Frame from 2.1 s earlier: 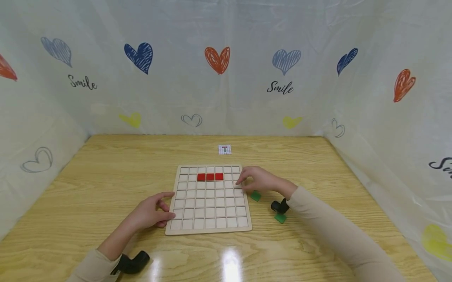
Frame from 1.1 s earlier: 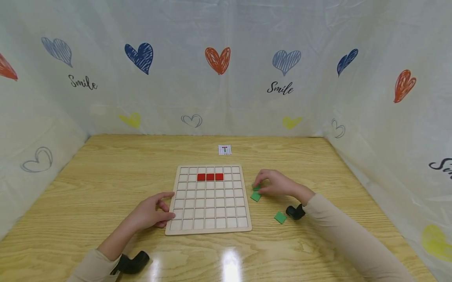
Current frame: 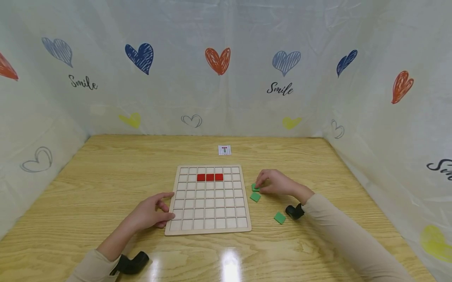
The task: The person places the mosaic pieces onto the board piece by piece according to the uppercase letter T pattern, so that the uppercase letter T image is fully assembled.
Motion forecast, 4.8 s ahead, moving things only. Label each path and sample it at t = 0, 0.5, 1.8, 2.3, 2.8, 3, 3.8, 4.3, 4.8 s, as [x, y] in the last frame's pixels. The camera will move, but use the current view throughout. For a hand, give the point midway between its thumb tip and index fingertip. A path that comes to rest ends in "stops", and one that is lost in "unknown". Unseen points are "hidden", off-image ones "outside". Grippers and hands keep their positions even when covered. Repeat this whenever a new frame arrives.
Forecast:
green square mosaic tile: [255, 186] [252, 183] [232, 182] [223, 182] [215, 184] [213, 185] stops
right hand: [256, 192] [252, 187] [231, 186] [221, 186] [214, 187] [211, 187] [207, 189] stops

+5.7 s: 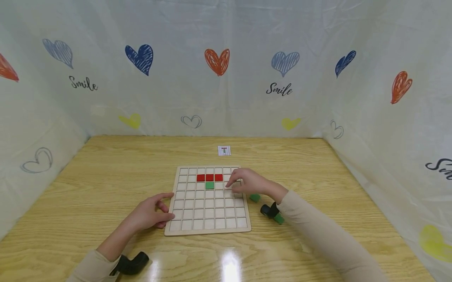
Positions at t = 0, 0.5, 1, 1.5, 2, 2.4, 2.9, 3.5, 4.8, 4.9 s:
green square mosaic tile: [255, 197] [255, 197] [255, 197] [256, 197] [255, 196] [253, 195] [245, 190] [232, 189] [211, 193] [210, 193]
right hand: [227, 191] [237, 195] [246, 200] [252, 203] [252, 201] [250, 198] [241, 194] [228, 192] [206, 197] [205, 198]

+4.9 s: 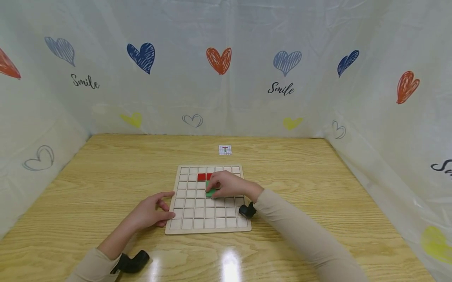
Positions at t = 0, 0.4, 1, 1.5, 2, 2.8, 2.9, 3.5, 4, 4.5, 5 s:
green square mosaic tile: [280, 219] [280, 219] [280, 219] [280, 219] [280, 219] [280, 219] [280, 219] [280, 219] [278, 216] [264, 213] [251, 207]
right hand: [206, 197] [205, 198] [214, 196] [227, 199] [239, 204] [258, 211] [260, 212] [274, 225] [275, 222] [262, 218] [248, 212]

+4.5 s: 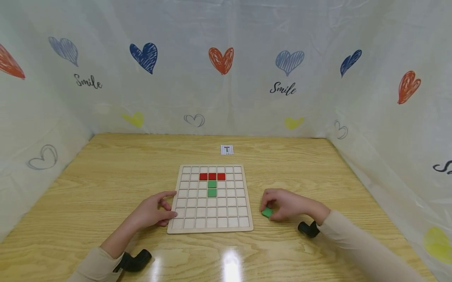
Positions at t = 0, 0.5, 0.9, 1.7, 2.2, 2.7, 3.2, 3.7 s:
green square mosaic tile: [267, 212] [253, 206] [245, 205] [230, 202] [220, 201] [213, 201] stops
right hand: [264, 217] [250, 212] [242, 209] [225, 206] [216, 206] [209, 206] stops

